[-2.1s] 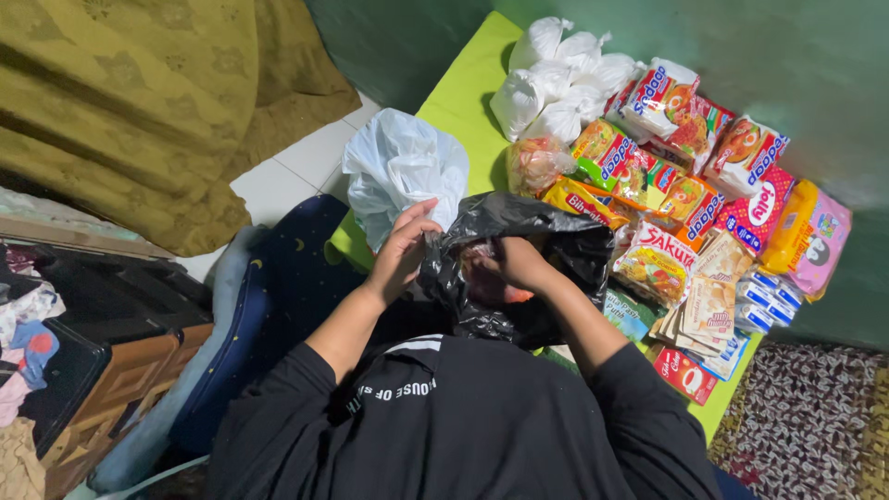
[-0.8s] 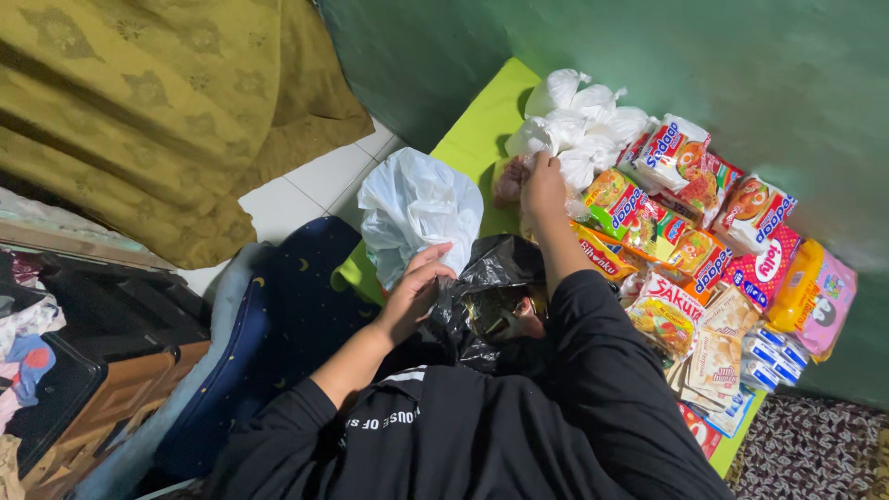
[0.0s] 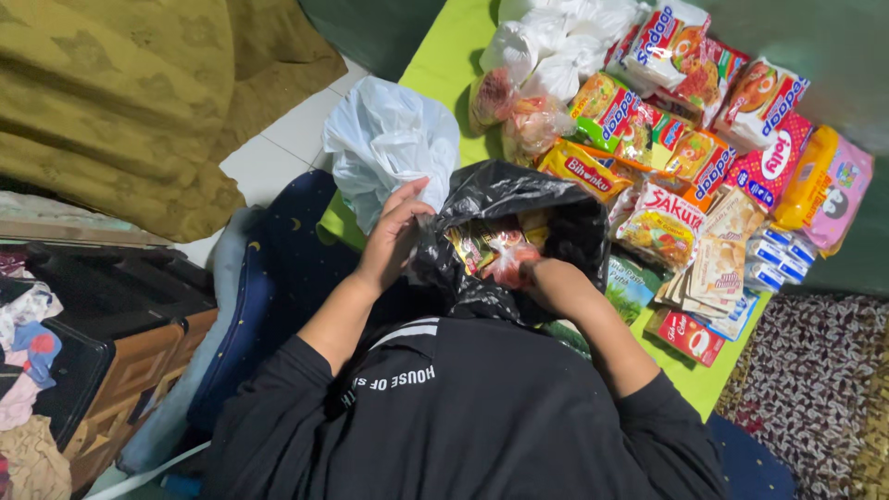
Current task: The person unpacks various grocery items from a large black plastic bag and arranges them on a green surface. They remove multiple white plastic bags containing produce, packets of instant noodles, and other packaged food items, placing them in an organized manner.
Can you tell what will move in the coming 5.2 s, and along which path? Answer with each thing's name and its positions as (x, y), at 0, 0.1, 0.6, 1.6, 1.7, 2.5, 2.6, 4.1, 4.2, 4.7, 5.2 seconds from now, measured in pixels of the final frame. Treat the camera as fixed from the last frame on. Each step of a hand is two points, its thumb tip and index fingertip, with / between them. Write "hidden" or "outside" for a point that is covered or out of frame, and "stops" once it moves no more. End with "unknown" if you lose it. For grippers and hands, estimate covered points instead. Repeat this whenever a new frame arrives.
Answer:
black plastic bag: (511, 243) (513, 242) (520, 248) (483, 239) (476, 231) (482, 233) (486, 237) (538, 257) (540, 255) (530, 256) (516, 258)
clear bag of orange-red food: (511, 264) (507, 264) (514, 274) (466, 58) (469, 52) (472, 62) stops
brown seasoning sachet: hidden hidden hidden hidden hidden hidden hidden (552, 265) (578, 260) (619, 156) (569, 176)
left hand: (426, 225)/(434, 216) (428, 224)/(435, 216) (430, 221)/(440, 217) (429, 221)/(439, 218) (427, 218)/(437, 215) (420, 224)/(428, 213) (414, 228)/(421, 207) (505, 262)/(513, 232) (501, 245)/(506, 217) (474, 279)/(502, 239) (449, 258)/(471, 257)
right hand: (523, 283)/(520, 271) (519, 276)/(517, 253) (512, 278)/(516, 264) (507, 30)/(509, 28) (497, 33)/(498, 26) (491, 81)/(488, 71) (510, 153)/(503, 158) (583, 277)/(571, 256) (614, 274)/(606, 247) (640, 171)/(639, 160) (583, 190)/(582, 179)

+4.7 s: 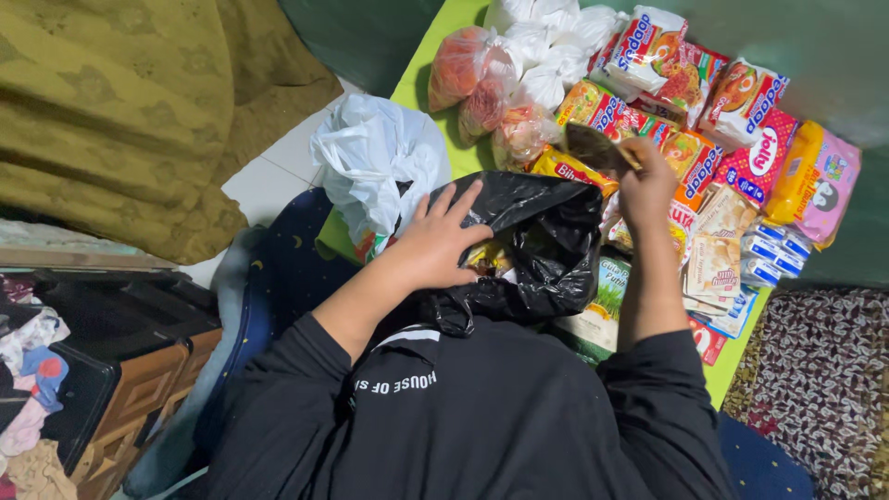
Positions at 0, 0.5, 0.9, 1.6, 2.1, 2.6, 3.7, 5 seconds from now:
black plastic bag: (517, 250) (505, 254) (504, 260) (498, 256) (503, 249) (503, 254) (506, 258) (510, 259)
brown seasoning sachet: (600, 149) (558, 173) (550, 181) (541, 173) stops
brown rendang seasoning sachet: hidden hidden hidden hidden (502, 277) (519, 264) (584, 152) (557, 163)
left hand: (463, 276)/(489, 235) (439, 257)/(460, 255) (441, 255)/(475, 233) (437, 267)/(477, 216) (441, 291)/(481, 224) (459, 278)/(471, 257) (461, 286)/(466, 269) (464, 266)/(476, 226)
right hand: (624, 162)/(621, 151) (574, 186)/(572, 176) (566, 191)/(569, 179) (529, 304)/(517, 287) (531, 279)/(527, 273) (564, 268)/(552, 251) (600, 168)/(597, 156) (564, 181)/(580, 155)

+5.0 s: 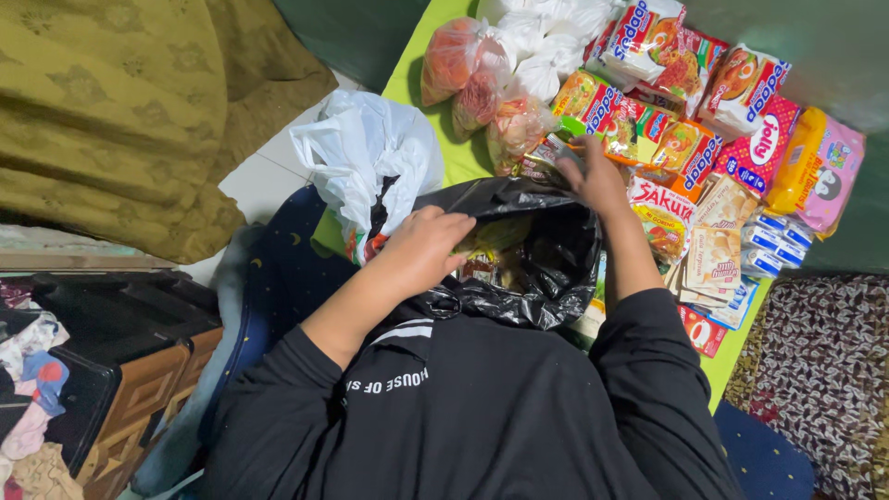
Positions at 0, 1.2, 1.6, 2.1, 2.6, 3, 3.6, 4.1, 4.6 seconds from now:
black plastic bag: (507, 253) (500, 250) (510, 237) (514, 254) (518, 259) (530, 287) (497, 257) (466, 266) (466, 266)
yellow Filma margarine packet: hidden (507, 245) (512, 245) (517, 261) (530, 290) (487, 238) (371, 144) (434, 126) (465, 108)
left hand: (461, 262)/(472, 221) (453, 297)/(470, 264) (455, 274)/(468, 193) (470, 260)/(476, 195) (473, 283)/(497, 208) (485, 229)/(494, 197) (373, 164)/(385, 134) (444, 166)/(454, 140) (387, 201)/(358, 119)
right hand: (561, 171)/(576, 144) (548, 296)/(546, 288) (546, 215)/(539, 201) (562, 268)/(559, 262) (602, 276)/(594, 266) (544, 182)/(558, 155) (572, 260)/(561, 237) (520, 166)/(510, 129) (506, 133)/(508, 104)

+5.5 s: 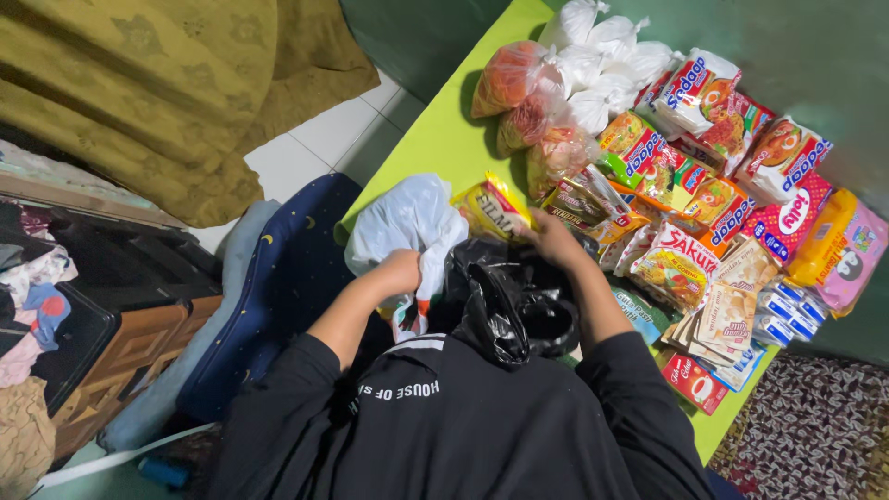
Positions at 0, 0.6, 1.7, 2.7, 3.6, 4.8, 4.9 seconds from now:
black plastic bag: (511, 299) (511, 299) (511, 299) (523, 281) (523, 276) (516, 314) (517, 310)
pale blue plastic bag: (406, 236) (400, 225) (395, 218) stops
yellow Filma margarine packet: (493, 211) (484, 183) (493, 192) stops
blue and yellow ForVita packet: hidden hidden hidden hidden (521, 275) (542, 220) (513, 215)
left hand: (427, 271)/(423, 270) (421, 254)/(424, 251) (419, 259)/(428, 245) (459, 276)/(469, 274) (468, 265)/(497, 246) (483, 279)/(484, 240) (480, 269)/(481, 240)
right hand: (516, 228)/(517, 214) (493, 209)/(532, 194) (506, 212)/(507, 221) (524, 302)/(525, 285) (534, 270)/(531, 260) (590, 249)/(598, 227) (558, 247)/(566, 226)

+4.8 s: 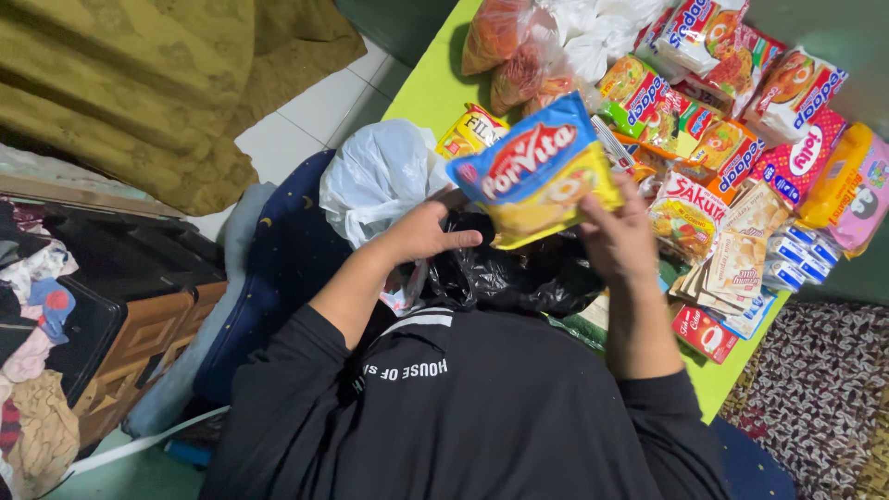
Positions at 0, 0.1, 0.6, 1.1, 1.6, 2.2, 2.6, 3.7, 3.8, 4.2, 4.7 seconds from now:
black plastic bag: (514, 271) (515, 267) (515, 267) (503, 248) (491, 244) (512, 236) (526, 239) (523, 235) (524, 233) (524, 234) (505, 253)
blue and yellow ForVita packet: (538, 171) (507, 169) (526, 179) (508, 111) (485, 141) stops
yellow Filma margarine packet: hidden hidden hidden hidden hidden hidden hidden (481, 234) (483, 231) (503, 234) (574, 211)
left hand: (479, 237)/(479, 197) (475, 228)/(476, 198) (472, 236)/(465, 188) (442, 268)/(483, 238) (441, 262)/(478, 231) (470, 255)/(479, 212) (467, 238)/(470, 218) (453, 216)/(481, 195) (454, 216)/(481, 195) (471, 223)/(469, 173) (465, 189)/(465, 146)
right hand: (588, 200)/(597, 177) (556, 200)/(564, 178) (561, 167)/(555, 145) (530, 121)/(538, 100) (509, 156)/(514, 152) (528, 156)/(533, 154) (522, 249)/(518, 245) (494, 229)/(484, 207) (498, 232)/(488, 212) (512, 235)/(502, 213) (596, 208)/(601, 186)

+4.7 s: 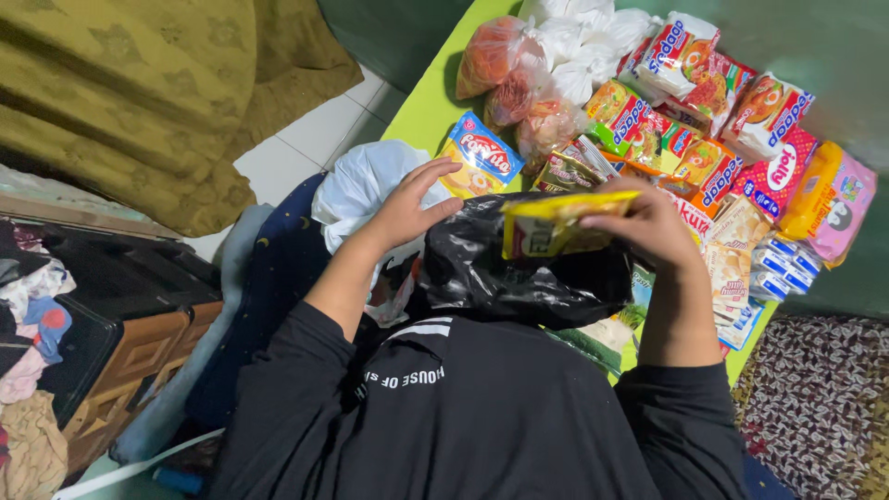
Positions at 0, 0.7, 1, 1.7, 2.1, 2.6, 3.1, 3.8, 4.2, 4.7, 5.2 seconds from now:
black plastic bag: (521, 271) (521, 271) (521, 271) (521, 271) (521, 271) (521, 271) (536, 261) (531, 267) (539, 272) (530, 288) (543, 262)
yellow Filma margarine packet: (563, 225) (468, 147) (472, 141) (482, 166) (479, 152) (475, 159) (484, 164) stops
small white and pink sachet: hidden hidden hidden hidden hidden hidden hidden hidden hidden (549, 253) (659, 193)
left hand: (460, 208)/(459, 168) (446, 170)/(450, 151) (433, 149)/(442, 143) (446, 178)/(450, 162) (460, 198)/(450, 155) (466, 191)/(462, 156) (499, 306)/(525, 276) (488, 295)/(509, 268) (503, 276)/(515, 247) (527, 251)/(524, 245) (485, 270)/(509, 251)
right hand: (584, 222)/(588, 202) (503, 135)/(494, 121) (513, 132)/(495, 130) (498, 193)/(523, 158) (467, 195)/(482, 153) (497, 189)/(497, 168) (529, 264)/(525, 253) (548, 260)/(550, 248) (566, 263)/(568, 255) (566, 257)/(562, 248) (679, 209)/(674, 193)

